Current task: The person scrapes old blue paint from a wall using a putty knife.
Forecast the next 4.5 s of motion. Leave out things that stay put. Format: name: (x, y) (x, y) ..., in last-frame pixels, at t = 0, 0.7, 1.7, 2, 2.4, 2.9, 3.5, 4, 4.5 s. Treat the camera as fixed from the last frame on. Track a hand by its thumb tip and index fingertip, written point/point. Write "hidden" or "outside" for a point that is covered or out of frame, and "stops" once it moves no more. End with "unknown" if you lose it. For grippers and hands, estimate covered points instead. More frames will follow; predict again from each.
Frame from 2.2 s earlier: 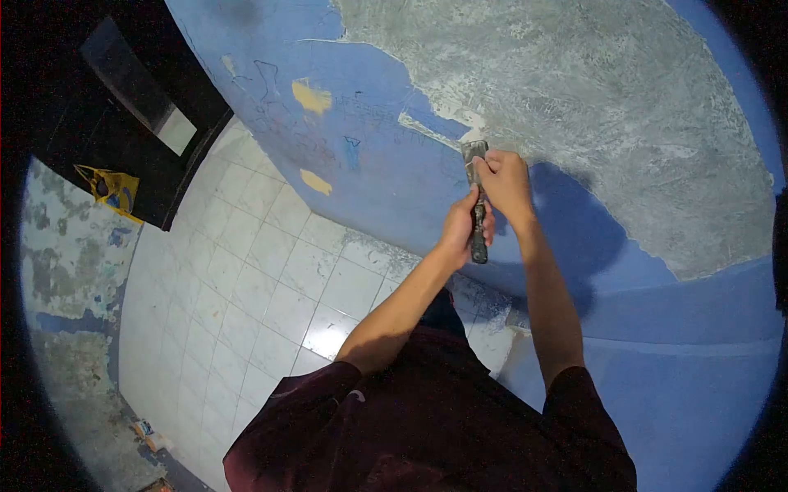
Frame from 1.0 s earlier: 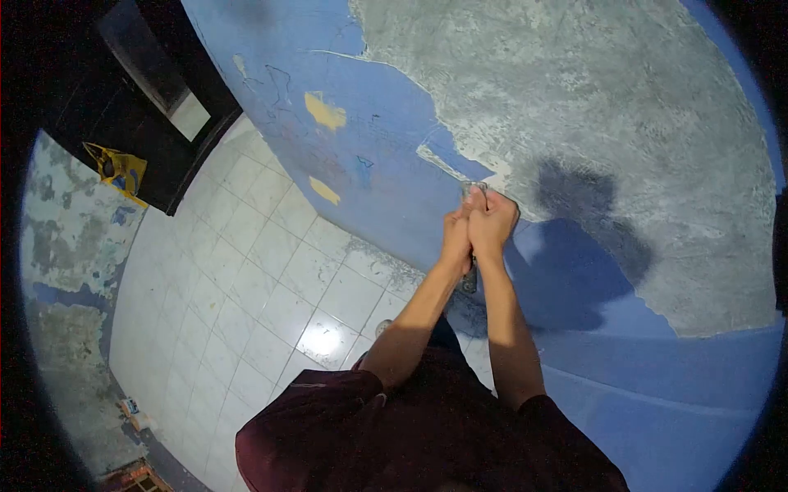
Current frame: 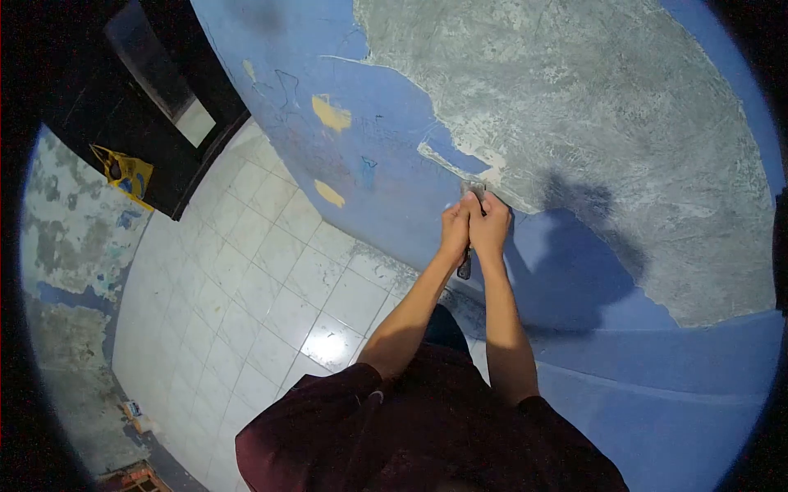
metal putty knife with black handle: (469, 230) (460, 226) (455, 225) (474, 222) (459, 214) (467, 231) (460, 230) (458, 227) (468, 226)
left hand: (463, 195)/(477, 209) (462, 190)/(473, 204) (460, 184)/(470, 205) (465, 184)/(484, 197) (443, 178)/(458, 199) (467, 190)/(477, 210) (465, 189)/(475, 208) (464, 186)/(474, 207) (468, 187)/(481, 198)
right hand: (472, 191)/(476, 204) (471, 180)/(473, 198) (470, 178)/(472, 195) (475, 180)/(479, 192) (475, 201)/(475, 197) (473, 186)/(469, 200) (471, 181)/(466, 194) stops

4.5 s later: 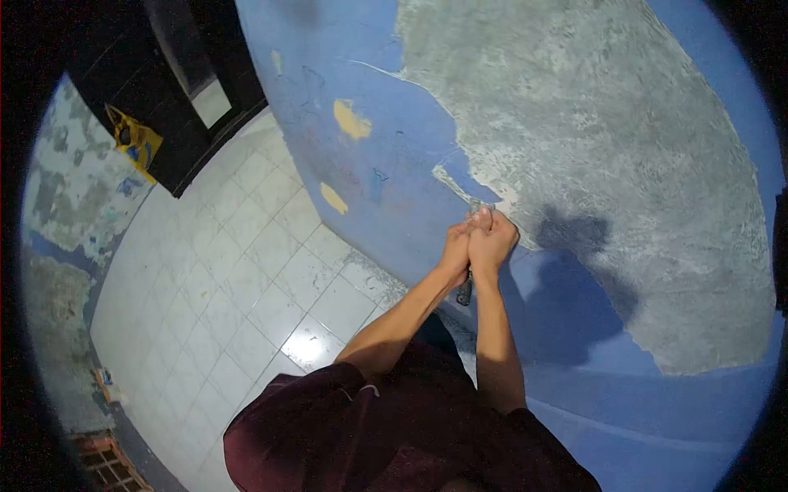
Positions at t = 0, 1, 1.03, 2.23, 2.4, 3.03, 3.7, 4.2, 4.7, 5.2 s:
metal putty knife with black handle: (472, 255) (486, 263) (484, 263) (492, 260) (493, 260) (508, 250) (513, 259) (508, 260) (485, 234) (484, 236)
left hand: (477, 217)/(488, 229) (493, 223)/(502, 239) (492, 223)/(501, 238) (494, 219)/(509, 228) (494, 220)/(512, 230) (485, 214)/(496, 236) (500, 214)/(516, 234) (501, 224)/(520, 239) (498, 223)/(495, 231) (494, 228)/(493, 228)
right hand: (482, 210)/(479, 221) (497, 213)/(491, 225) (496, 212)/(491, 225) (497, 210)/(497, 223) (501, 209)/(501, 222) (516, 286)/(527, 273) (514, 292)/(520, 282) (508, 292)/(508, 294) (490, 304)/(479, 304) (486, 329)/(474, 329)

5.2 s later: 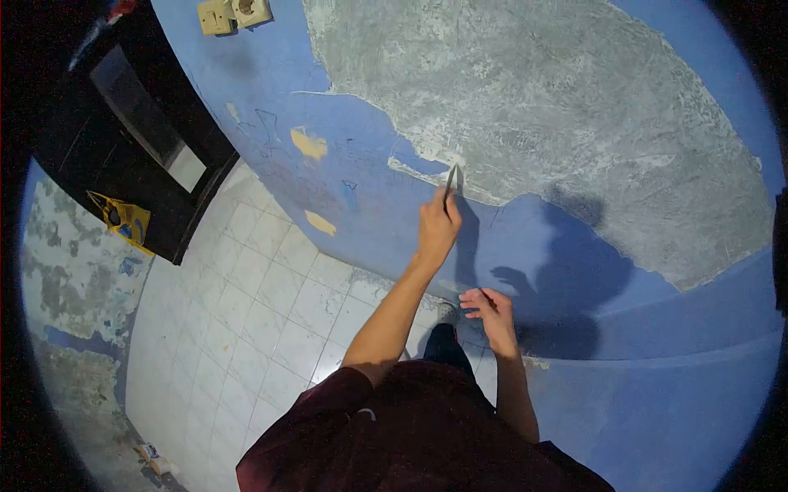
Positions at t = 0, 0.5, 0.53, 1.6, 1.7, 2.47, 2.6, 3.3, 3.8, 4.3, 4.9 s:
metal putty knife with black handle: (446, 204) (438, 214) (438, 218) (443, 203) (446, 186) (441, 213) (451, 186) (443, 223) (441, 206) (449, 192) (442, 218)
left hand: (451, 194)/(451, 195) (444, 204)/(443, 204) (443, 209)/(442, 208) (450, 197)/(451, 195) (451, 186)/(451, 185) (445, 206)/(446, 206) (454, 187)/(454, 184) (451, 211)/(451, 211) (448, 199)/(447, 200) (450, 191)/(451, 192) (448, 210)/(447, 207)
right hand: (477, 290)/(467, 294) (480, 298)/(471, 303) (480, 298)/(471, 303) (475, 307)/(469, 310) (472, 308)/(466, 312) (459, 306)/(455, 311) (458, 307)/(456, 313) (464, 309)/(468, 309) (456, 309)/(461, 312) (453, 313)/(456, 313) (454, 317)/(456, 316)

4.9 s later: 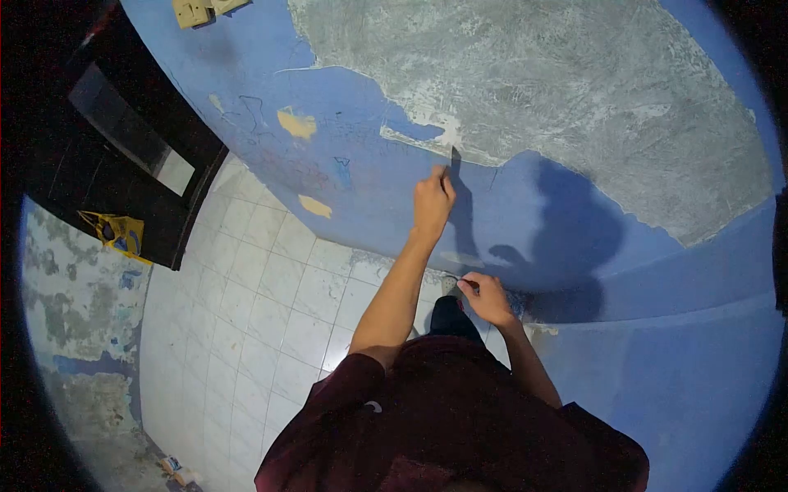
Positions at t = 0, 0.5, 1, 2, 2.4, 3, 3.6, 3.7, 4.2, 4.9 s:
metal putty knife with black handle: (441, 183) (438, 189) (466, 206) (489, 180) (479, 166) (480, 167) (487, 168) (483, 169) (483, 169) (481, 181)
left hand: (446, 174)/(444, 172) (445, 175)/(444, 178) (452, 166)/(469, 189) (461, 152)/(478, 179) (457, 147)/(474, 175) (454, 145)/(473, 174) (460, 148)/(479, 175) (456, 146)/(475, 173) (447, 143)/(466, 167) (459, 147)/(480, 146)
right hand: (462, 284)/(464, 283) (461, 282)/(462, 281) (472, 232)/(470, 233) (496, 204)/(508, 204) (491, 201)/(502, 198) (494, 199)/(503, 193) (504, 199)/(510, 190) (498, 193)/(505, 187) (495, 197)/(504, 190) (453, 133)/(464, 143)

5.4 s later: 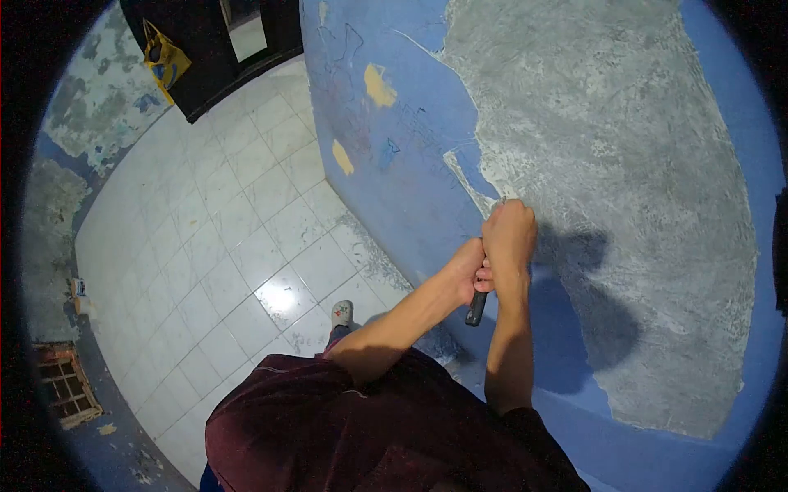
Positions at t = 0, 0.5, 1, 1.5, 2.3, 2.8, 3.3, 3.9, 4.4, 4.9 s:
metal putty knife with black handle: (488, 263) (489, 261) (492, 265) (488, 264) (480, 259) (486, 261) (484, 276) (456, 276) (462, 249) (471, 251)
left hand: (501, 243)/(497, 254) (502, 243)/(495, 253) (501, 244)/(495, 255) (502, 242)/(494, 251) (498, 238)/(490, 252) (493, 229)/(496, 251) (344, 339)/(347, 341) (444, 267)/(454, 285) (468, 223)/(464, 251) (473, 222)/(470, 254)
right hand: (501, 207)/(504, 214) (499, 212)/(502, 221) (499, 213)/(501, 226) (503, 208)/(506, 218) (495, 206)/(498, 217) (498, 206)/(500, 221) (503, 234)/(501, 250) (483, 240)/(482, 257) (414, 358)/(412, 358) (417, 376)/(414, 374)

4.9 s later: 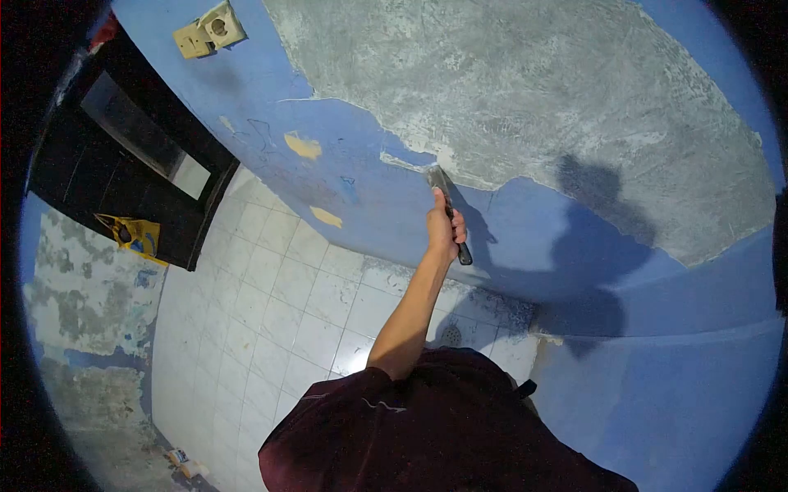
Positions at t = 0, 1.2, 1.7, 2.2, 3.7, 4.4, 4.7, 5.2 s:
metal putty knife with black handle: (449, 213) (442, 217) (447, 215) (446, 213) (455, 211) (461, 215) (465, 218) (459, 213)
right hand: (495, 347)/(493, 347) (512, 441)/(458, 423) (491, 396)/(453, 382) (476, 385)/(450, 370) (504, 389)/(504, 385) (516, 376)/(510, 357) (595, 417)/(459, 489) (577, 395)/outside

